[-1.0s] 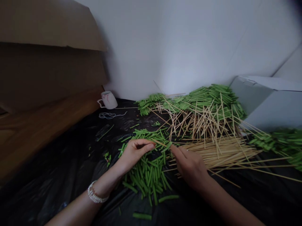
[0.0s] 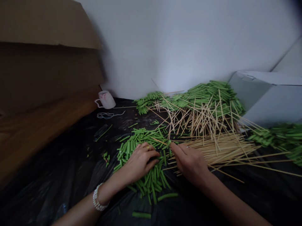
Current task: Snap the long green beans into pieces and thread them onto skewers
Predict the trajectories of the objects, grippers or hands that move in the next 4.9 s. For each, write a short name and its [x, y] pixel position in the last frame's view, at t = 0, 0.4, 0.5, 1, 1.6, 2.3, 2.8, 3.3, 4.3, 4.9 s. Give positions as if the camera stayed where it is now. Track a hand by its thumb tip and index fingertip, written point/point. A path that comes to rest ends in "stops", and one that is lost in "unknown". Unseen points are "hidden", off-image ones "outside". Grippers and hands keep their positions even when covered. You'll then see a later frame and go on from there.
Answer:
wooden skewer with green bean pieces: [176, 148] [176, 148] [176, 148] [177, 149] [175, 150] [175, 152] [175, 154] [175, 156] [179, 149] [176, 151]
green bean piece: hidden hidden hidden [149, 141] [148, 140] [149, 143] [150, 145] [151, 145] [165, 143] [162, 145]
left hand: [159, 160]/[161, 158] [157, 160]/[163, 159] [156, 155]/[161, 155] [149, 140]/[152, 136] [148, 140]/[150, 136] [151, 143]/[152, 141] [151, 145]/[150, 145] [153, 146]/[152, 146] [160, 158]/[164, 157] [150, 142]/[151, 137]
right hand: [177, 151]/[170, 144] [177, 150]/[170, 144] [177, 150]/[170, 144] [178, 152]/[169, 145] [178, 153]/[168, 146] [178, 155]/[167, 148] [177, 156]/[166, 149] [175, 156]/[166, 153] [178, 150]/[171, 144] [177, 154]/[168, 147]

